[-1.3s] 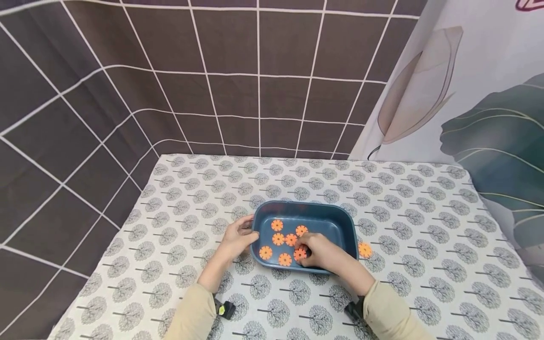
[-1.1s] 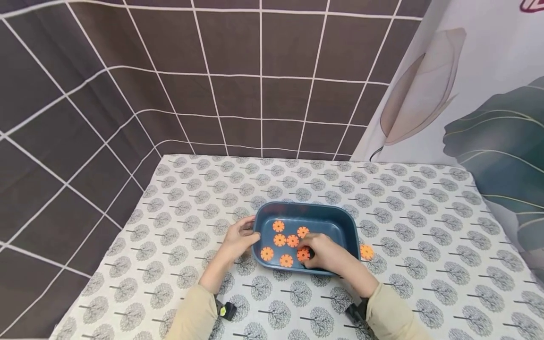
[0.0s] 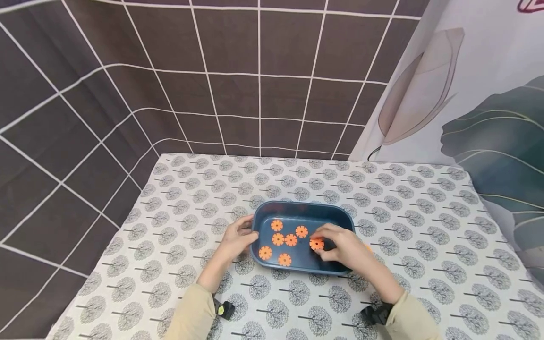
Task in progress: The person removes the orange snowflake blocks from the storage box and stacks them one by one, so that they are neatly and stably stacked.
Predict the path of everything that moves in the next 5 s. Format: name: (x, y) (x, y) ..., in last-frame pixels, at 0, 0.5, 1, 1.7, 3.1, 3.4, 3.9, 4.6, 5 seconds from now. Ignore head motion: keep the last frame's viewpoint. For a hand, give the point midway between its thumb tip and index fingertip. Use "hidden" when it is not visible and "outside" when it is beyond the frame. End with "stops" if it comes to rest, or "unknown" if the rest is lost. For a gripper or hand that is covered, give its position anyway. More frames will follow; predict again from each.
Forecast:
orange snowflake block: (317, 244) (333, 238) (347, 242) (366, 242) (366, 250) stops
right hand: (318, 247) (333, 241) (349, 244) (369, 244) (367, 253) (366, 252) (366, 252) (364, 251) (365, 245)

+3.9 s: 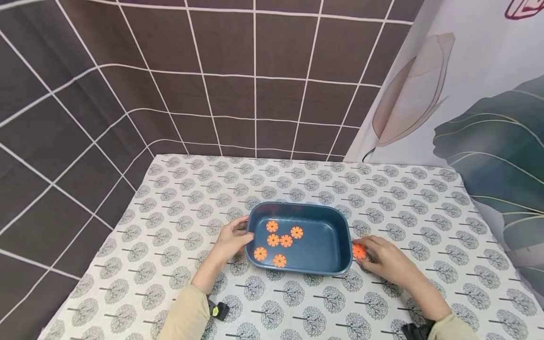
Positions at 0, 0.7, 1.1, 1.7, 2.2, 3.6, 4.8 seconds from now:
right hand: (360, 252) (359, 251) (359, 246) (356, 228) (338, 220) (296, 234) (298, 236)

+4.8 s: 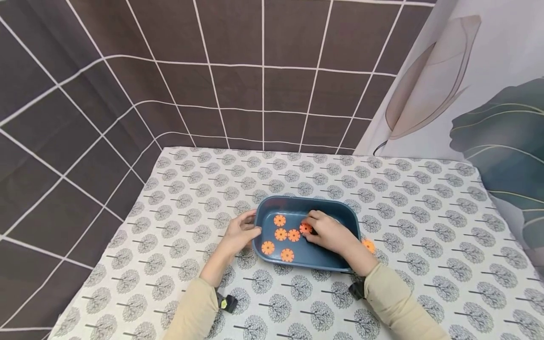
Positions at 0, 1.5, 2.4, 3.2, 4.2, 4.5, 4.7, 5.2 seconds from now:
orange snowflake block: (306, 229) (332, 239) (363, 235) (372, 240) (368, 246) stops
right hand: (306, 231) (334, 241) (364, 240) (375, 245) (369, 249) (371, 247) stops

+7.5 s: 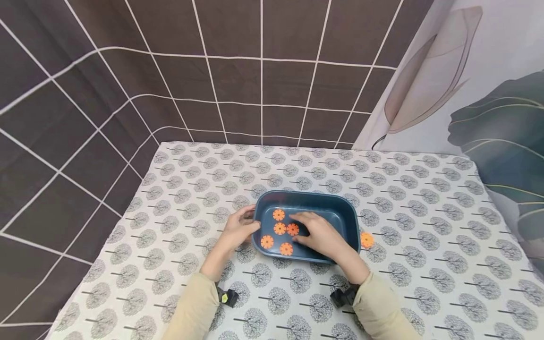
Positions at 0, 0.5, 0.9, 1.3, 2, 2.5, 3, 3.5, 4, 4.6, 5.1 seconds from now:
orange snowflake block: (292, 230) (293, 229) (293, 229) (293, 230) (293, 230) (292, 231) (300, 229) (313, 229) (335, 229) (358, 229) (366, 233)
right hand: (295, 228) (292, 230) (292, 231) (293, 232) (292, 233) (292, 233) (300, 231) (314, 232) (339, 233) (362, 233) (372, 237)

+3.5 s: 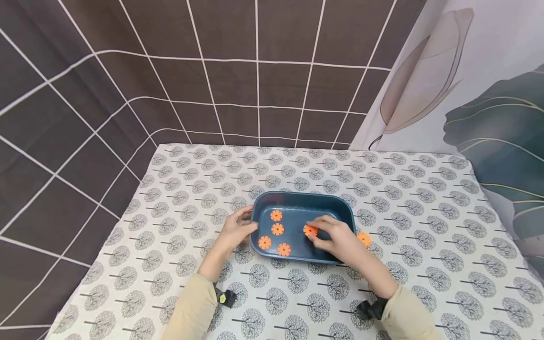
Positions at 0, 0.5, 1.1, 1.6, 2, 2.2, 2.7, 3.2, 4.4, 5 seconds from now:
orange snowflake block: (310, 230) (332, 229) (354, 228) (363, 232) (366, 234) (365, 237) stops
right hand: (311, 232) (335, 232) (359, 233) (369, 237) (372, 238) (371, 239) (369, 240) (368, 239) (363, 223) (326, 223)

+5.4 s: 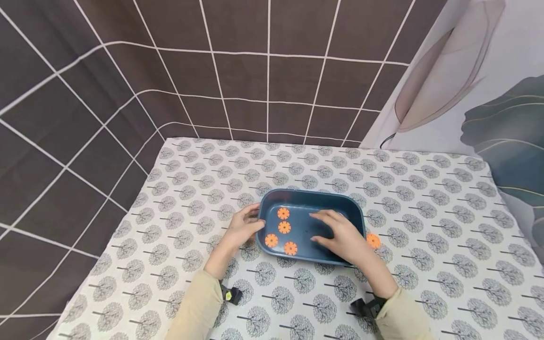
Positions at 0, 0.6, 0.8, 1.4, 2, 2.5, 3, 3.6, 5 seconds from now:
orange snowflake block: (291, 248) (291, 248) (291, 248) (289, 246) (290, 246) (292, 243) (293, 238) (313, 236) (360, 234)
right hand: (315, 229) (291, 241) (290, 244) (289, 247) (291, 249) (290, 246) (294, 241) (314, 239) (363, 239)

